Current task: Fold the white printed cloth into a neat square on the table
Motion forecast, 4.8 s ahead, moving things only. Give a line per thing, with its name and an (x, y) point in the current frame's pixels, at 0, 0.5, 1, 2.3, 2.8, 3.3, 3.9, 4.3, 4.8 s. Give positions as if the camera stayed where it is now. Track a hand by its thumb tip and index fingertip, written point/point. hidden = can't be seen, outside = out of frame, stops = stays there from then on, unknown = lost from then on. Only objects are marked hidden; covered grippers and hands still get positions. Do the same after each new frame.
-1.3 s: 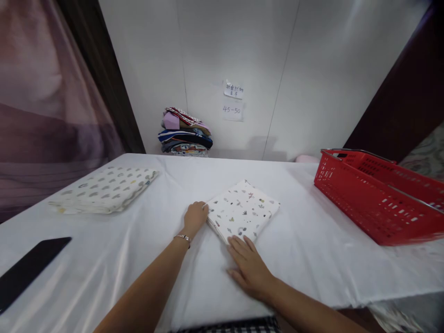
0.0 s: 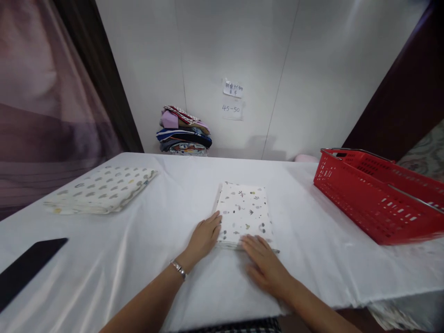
left hand: (219, 226)/(223, 217) (217, 219)/(213, 213) (235, 234)/(230, 221) (203, 224)/(198, 229) (226, 231)/(229, 218) (228, 202)/(224, 193) (226, 199)/(220, 190) stops
right hand: (250, 263)/(243, 240) (267, 223)/(273, 211) (271, 207)/(270, 196) (274, 239)/(260, 227) (250, 257)/(242, 236) (245, 200)/(249, 191) (244, 200)/(249, 193) (227, 200)/(229, 193) (246, 207)/(250, 197)

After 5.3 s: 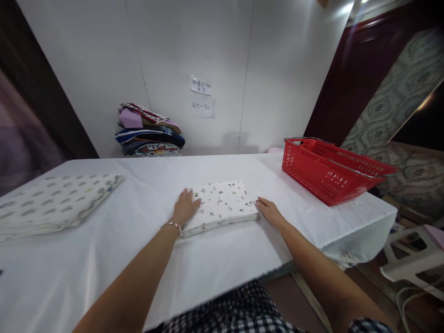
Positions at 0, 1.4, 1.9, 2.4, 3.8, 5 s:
left hand: (199, 199)/(192, 192) (186, 224)/(189, 223) (189, 235)/(191, 222) (190, 234)/(185, 217) (212, 224)/(208, 209) (213, 196)/(204, 188)
right hand: (257, 203)/(256, 198) (234, 221)/(232, 210) (193, 240)/(191, 227) (198, 232)/(193, 229) (236, 225)/(232, 212) (229, 194)/(231, 187)

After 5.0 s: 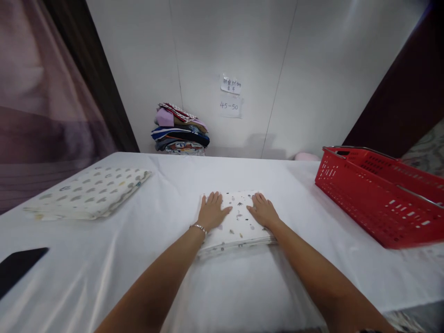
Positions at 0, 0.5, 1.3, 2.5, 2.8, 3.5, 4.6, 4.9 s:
left hand: (231, 207)/(223, 195) (229, 207)/(222, 196) (229, 206)/(223, 196) (232, 222)/(228, 208) unknown
right hand: (249, 206)/(252, 197) (231, 206)/(232, 196) (270, 220)/(274, 207) (242, 198)/(246, 189) (242, 198)/(247, 190) (282, 207)/(284, 203) (253, 210)/(258, 199) (253, 211)/(258, 199)

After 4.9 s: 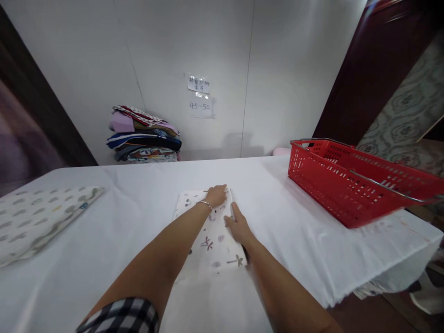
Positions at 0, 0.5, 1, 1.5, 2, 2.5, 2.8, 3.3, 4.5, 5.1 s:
left hand: (224, 193)/(226, 186) (224, 191)/(228, 189) (228, 190)/(231, 189) (229, 192)/(232, 187) (221, 191)/(223, 184) (209, 219)/(207, 207) (201, 229)/(200, 216) (202, 221)/(200, 211) (170, 260)/(174, 240) (171, 279)/(177, 256)
right hand: (226, 217)/(232, 202) (225, 217)/(232, 202) (226, 217)/(232, 202) (226, 217)/(231, 202) (226, 217)/(231, 202) (228, 218)/(232, 203) (209, 217)/(212, 199) (214, 202)/(223, 192) (208, 250)/(211, 228) (214, 277)/(211, 250)

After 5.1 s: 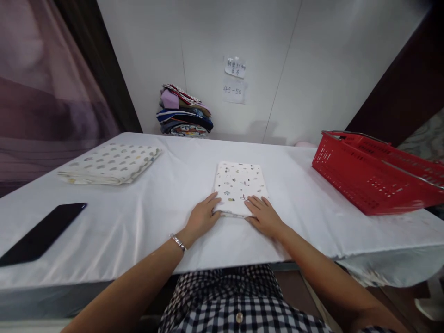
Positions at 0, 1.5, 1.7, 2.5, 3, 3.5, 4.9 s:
white printed cloth with small motifs: (241, 188) (240, 190) (239, 191) (240, 192) (243, 193) (242, 190) (249, 192)
left hand: (218, 212)/(221, 200) (238, 203)/(235, 193) (238, 205)/(234, 192) (238, 205)/(234, 192) (238, 206)/(234, 193) (237, 202)/(235, 194) (232, 200)/(231, 193)
right hand: (247, 218)/(244, 203) (233, 187)/(231, 178) (221, 176)/(222, 168) (217, 172)/(219, 165) (245, 171)/(246, 166) (259, 188)/(266, 179) (274, 186)/(278, 183)

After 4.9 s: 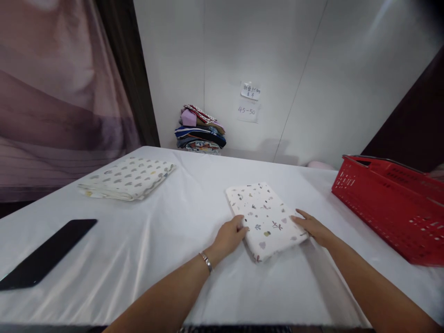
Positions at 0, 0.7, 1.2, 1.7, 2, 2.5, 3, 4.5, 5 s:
left hand: (246, 229)/(245, 218) (235, 191)/(231, 187) (225, 203)/(224, 202) (225, 200)/(225, 203) (224, 199)/(225, 203) (224, 200)/(225, 204) (225, 201)/(225, 205) (250, 205)/(246, 195) (259, 196)/(251, 186)
right hand: (292, 215)/(296, 210) (289, 212)/(290, 209) (280, 199)/(279, 188) (261, 209)/(260, 201) (255, 225)/(253, 211) (266, 240)/(261, 224) (285, 248)/(270, 230) (276, 210)/(279, 202) (276, 211)/(279, 203)

